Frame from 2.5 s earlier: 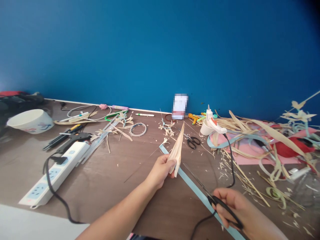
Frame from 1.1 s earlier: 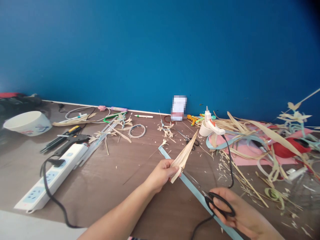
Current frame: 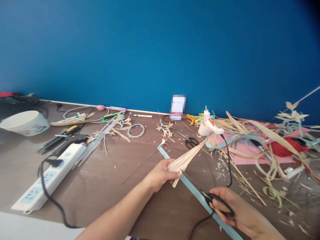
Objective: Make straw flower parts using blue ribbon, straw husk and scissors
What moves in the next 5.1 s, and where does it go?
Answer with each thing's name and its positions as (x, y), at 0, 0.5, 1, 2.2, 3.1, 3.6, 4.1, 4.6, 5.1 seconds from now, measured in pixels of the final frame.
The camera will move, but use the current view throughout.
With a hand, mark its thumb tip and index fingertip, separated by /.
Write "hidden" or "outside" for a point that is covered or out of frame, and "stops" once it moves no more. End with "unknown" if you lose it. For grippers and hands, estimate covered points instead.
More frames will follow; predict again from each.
large black-handled scissors: (205, 194) (212, 189) (196, 172) (187, 166) (189, 168) (197, 157) (199, 158) (196, 160) (198, 159)
long tapered straw husk: (186, 158) (192, 156) (244, 170) stops
small straw husk petal piece: hidden (174, 175) (171, 162) (180, 161) (180, 163) (187, 168) (188, 168) (185, 166) (184, 163)
left hand: (183, 177)/(182, 170) (180, 170)/(178, 157) (174, 157)/(172, 155) (180, 155)/(178, 157) (180, 156)/(178, 158) (189, 168)/(187, 163) (185, 170)/(186, 170) (184, 166)/(183, 166) (187, 164)/(185, 165)
right hand: (211, 198)/(212, 204) (210, 185)/(211, 195) (201, 177)/(198, 188) (188, 175)/(193, 174) (188, 175)/(196, 175) (188, 166)/(192, 162) (191, 165)/(196, 162) (190, 169)/(193, 166) (189, 165)/(194, 162)

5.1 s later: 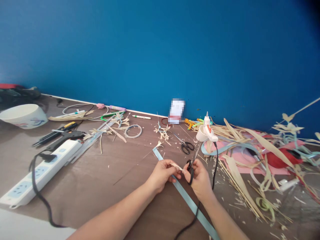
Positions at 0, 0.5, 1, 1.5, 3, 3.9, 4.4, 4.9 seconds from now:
large black-handled scissors: (193, 164) (181, 174) (182, 175) (182, 174) (188, 166) (189, 170) (186, 174) (187, 176)
small straw husk petal piece: (178, 167) (168, 157) (168, 158) (168, 158) (178, 171) (177, 166) stops
left hand: (180, 168)/(179, 169) (172, 158)/(172, 160) (172, 159)/(172, 161) (172, 160)/(172, 161) (180, 173)/(179, 175) (176, 162)/(176, 167) (175, 162)/(174, 163) (176, 161)/(173, 166)
right hand: (183, 169)/(188, 167) (178, 182)/(184, 180) (179, 181)/(186, 181) (179, 181)/(186, 181) (179, 176)/(186, 173) (183, 179)/(189, 173) (185, 187)/(192, 180) (184, 186)/(193, 182)

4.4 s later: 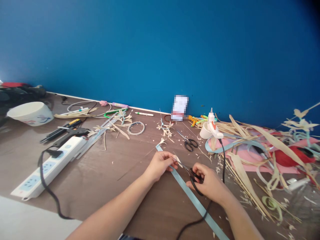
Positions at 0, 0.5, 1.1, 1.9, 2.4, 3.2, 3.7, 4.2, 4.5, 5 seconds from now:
large black-handled scissors: (190, 171) (191, 173) (191, 174) (192, 164) (202, 163) (249, 168) (230, 155) (239, 151) (216, 136) (203, 124)
small straw husk petal piece: (178, 161) (179, 163) (179, 163) (183, 173) (185, 169) (182, 167) hidden hidden hidden hidden
white hot glue gun: (214, 127) (214, 127) (214, 127) (214, 127) (214, 127) (214, 127) (242, 153) (238, 146) (217, 126) (203, 117)
small white cup: (205, 133) (205, 133) (205, 133) (205, 133) (205, 133) (205, 133) (205, 133) (222, 144) (208, 132) (198, 122)
left hand: (178, 159)/(177, 160) (179, 158)/(176, 164) (179, 159)/(177, 164) (179, 174)/(180, 173) (186, 171)/(184, 173) (186, 167)/(181, 168) (211, 148)/(212, 150) (215, 150)/(218, 151) (210, 144)/(210, 145) (199, 132)/(202, 133)
right hand: (189, 184)/(195, 177) (188, 183)/(197, 179) (189, 183)/(198, 181) (185, 174)/(191, 170) (196, 166)/(201, 164) (233, 170)/(241, 170) (227, 158)/(236, 160) (235, 157)/(241, 154) (220, 142)/(221, 133) (206, 130)/(208, 123)

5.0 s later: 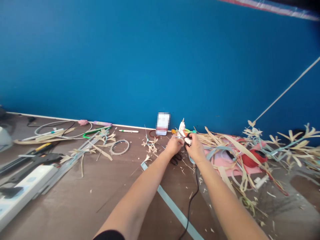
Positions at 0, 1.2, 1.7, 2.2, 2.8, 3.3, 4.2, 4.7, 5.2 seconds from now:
large black-handled scissors: (183, 138) (184, 184) (177, 204) (178, 205) (179, 208) (181, 210) (181, 215) stops
small straw husk petal piece: hidden (166, 164) (164, 176) (163, 180) (165, 183) (166, 184) (169, 188) (169, 190) (171, 191)
left hand: (181, 145)/(184, 146) (166, 165)/(166, 166) (165, 177)/(164, 179) (165, 180)/(164, 183) (166, 183)/(166, 185) (166, 185)/(165, 187) (170, 190)/(169, 191) (170, 193)/(169, 192) (172, 194)/(172, 193)
right hand: (186, 144)/(187, 137) (178, 188)/(183, 187) (172, 212)/(184, 215) (173, 214)/(187, 218) (177, 221)/(190, 222) (177, 221)/(191, 224) (175, 225)/(186, 232) (174, 225)/(185, 232) (173, 226)/(186, 235)

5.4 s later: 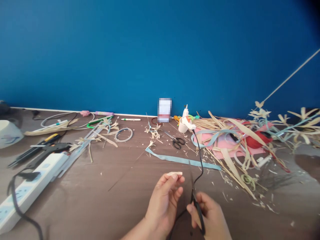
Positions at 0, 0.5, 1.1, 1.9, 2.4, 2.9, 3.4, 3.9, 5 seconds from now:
large black-handled scissors: (193, 195) (228, 189) (225, 191) stops
small straw husk petal piece: (175, 174) (161, 169) (164, 171) (169, 172) (168, 169) (181, 177) (180, 177) (183, 177) (170, 182)
thin straw strip: hidden hidden hidden hidden (248, 164) (176, 163) (174, 159) (167, 167) (233, 151)
left hand: (176, 175)/(175, 175) (165, 171)/(162, 169) (166, 171)/(162, 173) (169, 174)/(165, 176) (169, 170)/(168, 171) (181, 178)/(180, 181) (178, 180)/(178, 180) (178, 180)/(177, 186) (170, 187)/(168, 194)
right hand: (186, 203)/(196, 212) (227, 195)/(239, 202) (230, 195)/(232, 196) (237, 174)/(237, 176) (252, 185)/(248, 181) (185, 182)/(181, 182) (185, 175)/(186, 183) (179, 179)/(182, 191) (219, 175)/(218, 188)

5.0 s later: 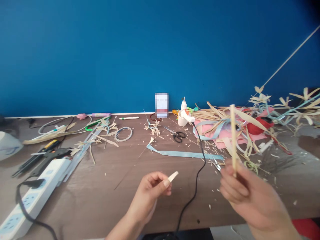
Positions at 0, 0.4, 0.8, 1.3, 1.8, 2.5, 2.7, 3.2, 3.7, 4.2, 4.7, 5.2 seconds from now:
small straw husk petal piece: (173, 177) (180, 173) (178, 182) (179, 174) (179, 184) (182, 182) (184, 180) (180, 183) (178, 189) (173, 188) (165, 189) (172, 200)
thin straw strip: (234, 140) (182, 155) (172, 166) (165, 163) (164, 175) (166, 169) (164, 173) (161, 177) (160, 180) (155, 182) (141, 188) (147, 195)
left hand: (173, 181)/(172, 187) (180, 184)/(181, 183) (179, 182)/(177, 184) (177, 179)/(175, 184) (180, 191)/(181, 193) (178, 188)/(178, 190) (179, 188)/(179, 192) (180, 190)/(179, 194) (178, 196)/(178, 201) (170, 197)/(170, 202) (164, 201)/(164, 205) (169, 211)/(172, 215)
right hand: (221, 165)/(220, 177) (178, 176)/(181, 180) (181, 186)/(184, 189) (178, 177)/(179, 188) (179, 183)/(185, 206) (184, 184)/(184, 192) (182, 186)/(186, 196) (176, 185)/(187, 196) (177, 188)/(182, 202) (170, 188)/(176, 201) (164, 195)/(171, 205) (171, 201)/(177, 217)

